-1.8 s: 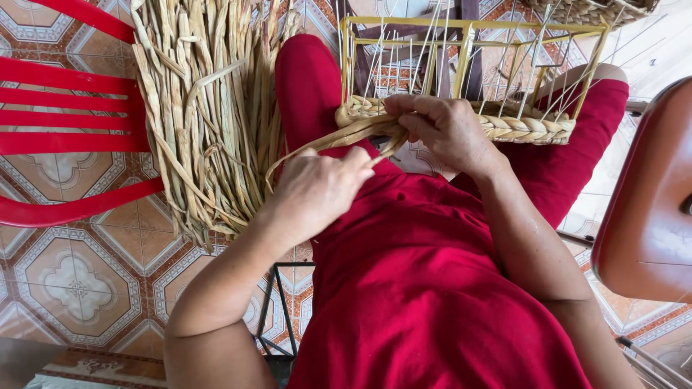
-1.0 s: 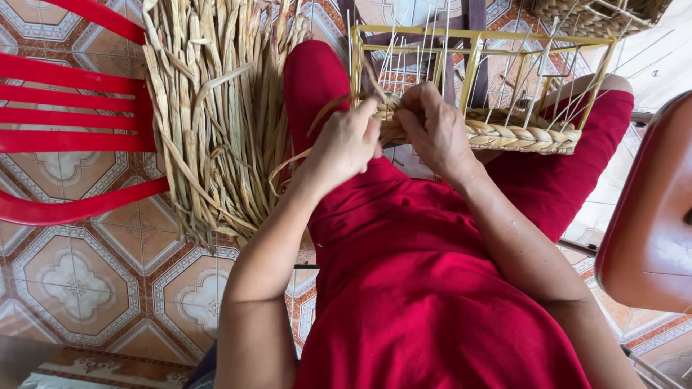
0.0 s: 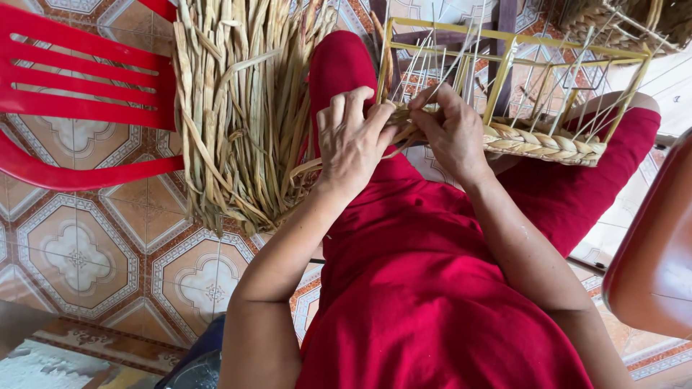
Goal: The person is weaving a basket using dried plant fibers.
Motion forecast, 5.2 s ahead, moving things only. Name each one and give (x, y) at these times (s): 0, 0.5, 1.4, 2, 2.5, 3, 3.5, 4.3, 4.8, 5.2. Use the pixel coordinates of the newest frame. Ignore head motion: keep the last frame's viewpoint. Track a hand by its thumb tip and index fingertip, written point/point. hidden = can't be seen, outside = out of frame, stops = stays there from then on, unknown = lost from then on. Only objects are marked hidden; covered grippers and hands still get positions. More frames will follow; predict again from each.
long dried fiber strand: hidden hidden hidden hidden (167, 91) (215, 125) (274, 167) (253, 137) (236, 140) (241, 134)
left hand: (395, 129)/(389, 108) (397, 141)/(388, 145) (278, 79)/(283, 80) (280, 83)/(283, 82) outside/(29, 6) unknown
right hand: (414, 114)/(420, 106) (413, 114)/(424, 110) (468, 106)/(463, 104) (464, 113)/(461, 111) (465, 112)/(460, 110) (453, 107)/(450, 86) (430, 124)/(440, 121) (426, 90)/(427, 88) (392, 126)/(397, 107) (405, 107)/(413, 96)

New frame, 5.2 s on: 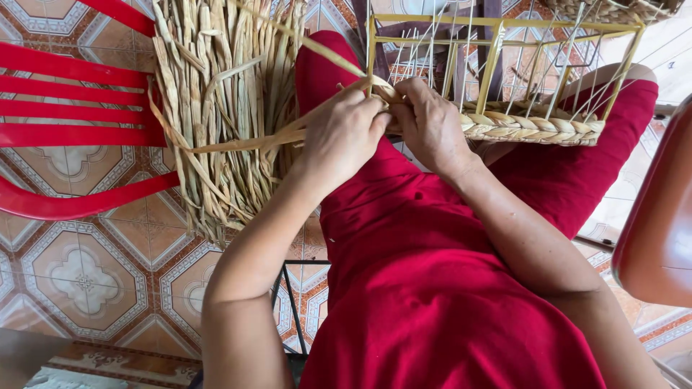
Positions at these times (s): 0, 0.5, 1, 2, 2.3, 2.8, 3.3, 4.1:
long dried fiber strand: (232, 146) (243, 154) (246, 163) (247, 127) (247, 86) (251, 76) (250, 88) (333, 6)
left hand: (383, 113)/(377, 108) (381, 71)/(387, 76) (372, 95)/(341, 45) (349, 122)/(349, 101) (355, 115)/(342, 102) (361, 130)/(352, 111) (357, 99)/(359, 90) (363, 85)/(369, 82)
right hand: (395, 105)/(402, 93) (404, 95)/(402, 90) (391, 102)/(388, 93) (388, 101)/(387, 92) (365, 112)/(373, 104) (378, 104)/(382, 89) (380, 96)/(387, 78) (381, 104)/(376, 94)

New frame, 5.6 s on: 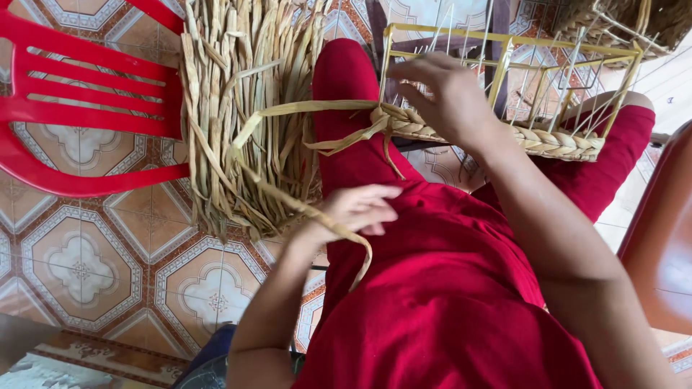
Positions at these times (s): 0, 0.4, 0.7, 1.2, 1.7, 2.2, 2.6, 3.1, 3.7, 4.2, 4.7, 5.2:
long dried fiber strand: (236, 149) (241, 144) (221, 108) (254, 20) (309, 175) (298, 201) (309, 206) (308, 197) (332, 206) (351, 182) (380, 178) (331, 103)
left hand: (383, 210)/(392, 192) (378, 152)/(359, 128) (367, 130)/(358, 124) (352, 112)/(353, 106) (354, 95)/(356, 89) (372, 93)/(371, 92) (372, 93)/(373, 87) (372, 107)/(381, 100) (369, 116)/(380, 96) (380, 110)/(384, 103) (389, 103)/(390, 100) (384, 95)/(387, 94)
right hand: (400, 90)/(395, 76) (344, 116)/(349, 91) (341, 98)/(355, 90) (347, 78)/(350, 78) (369, 122)/(357, 116) (397, 91)/(388, 79) (392, 94)/(389, 77) (378, 103)/(387, 86) (391, 94)/(390, 88) (408, 115)/(402, 106) (475, 175)/(471, 195) (411, 112)/(408, 93)

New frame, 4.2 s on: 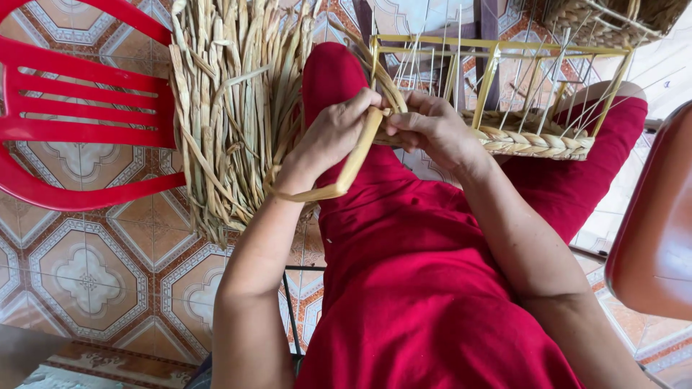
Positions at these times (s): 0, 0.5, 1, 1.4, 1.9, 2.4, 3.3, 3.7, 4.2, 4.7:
long dried fiber strand: (341, 189) (370, 184) (316, 111) (552, 104) (560, 138) (556, 158) (556, 158) (513, 208) (535, 194) (608, 138)
left hand: (371, 111)/(374, 104) (379, 104)/(380, 101) (374, 97)/(377, 95) (387, 101)/(384, 104) (385, 89)/(389, 92) (383, 93)/(386, 92) (392, 103)/(394, 96) (402, 113)/(419, 104) (405, 107)/(400, 86) (427, 125)/(421, 122)
right hand: (398, 116)/(392, 108) (468, 176)/(464, 196) (402, 113)/(398, 93) (437, 114)/(440, 76) (495, 141)/(504, 117) (405, 122)/(401, 114) (451, 106)/(429, 112) (431, 121)/(444, 103) (433, 169)/(443, 154) (606, 154)/(618, 125)

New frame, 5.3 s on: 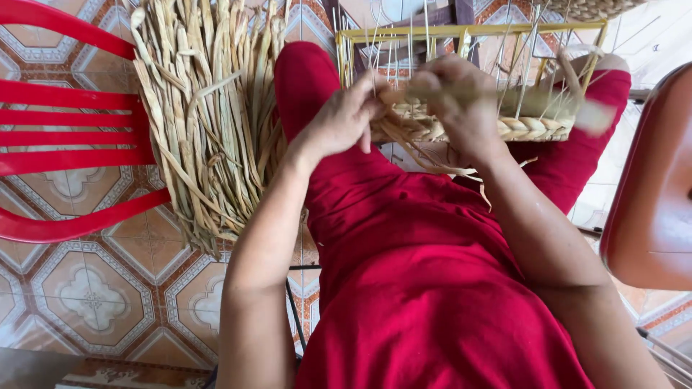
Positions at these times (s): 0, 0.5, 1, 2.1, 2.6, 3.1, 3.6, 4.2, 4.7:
long dried fiber strand: (578, 110) (558, 148) hidden (580, 189) (556, 209) (556, 209) (537, 200) (585, 67) (570, 68)
left hand: (383, 98)/(385, 97) (403, 113)/(407, 106) (378, 86)/(380, 76) (408, 107)/(403, 106) (414, 106)/(412, 106) (418, 110)/(418, 111) (433, 106)/(425, 90) (438, 112)/(428, 112) (420, 105)/(422, 94)
right hand: (414, 87)/(415, 85) (480, 137)/(487, 106) unknown

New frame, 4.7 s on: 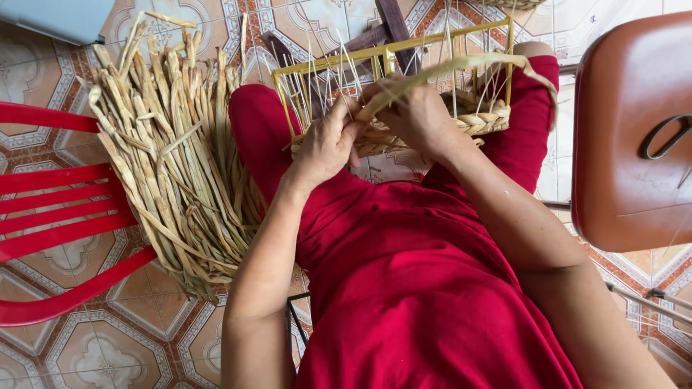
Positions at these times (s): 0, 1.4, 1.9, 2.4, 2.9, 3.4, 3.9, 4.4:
long dried fiber strand: (487, 58) (469, 114) (488, 111) (491, 113) (493, 111) (496, 142) (480, 141) (545, 104)
left hand: (358, 119)/(358, 109) (378, 112)/(366, 93) (394, 116)/(383, 121) (376, 109)/(370, 116) (383, 118)/(386, 123) (392, 149)/(387, 108) (383, 128)/(398, 105) (404, 122)/(406, 117)
right hand: (377, 109)/(374, 99) (399, 157)/(413, 138) (437, 107)/(442, 94) (392, 106)/(387, 98) (404, 104)/(397, 96) (431, 122)/(438, 119) (475, 146)/(483, 131) unknown

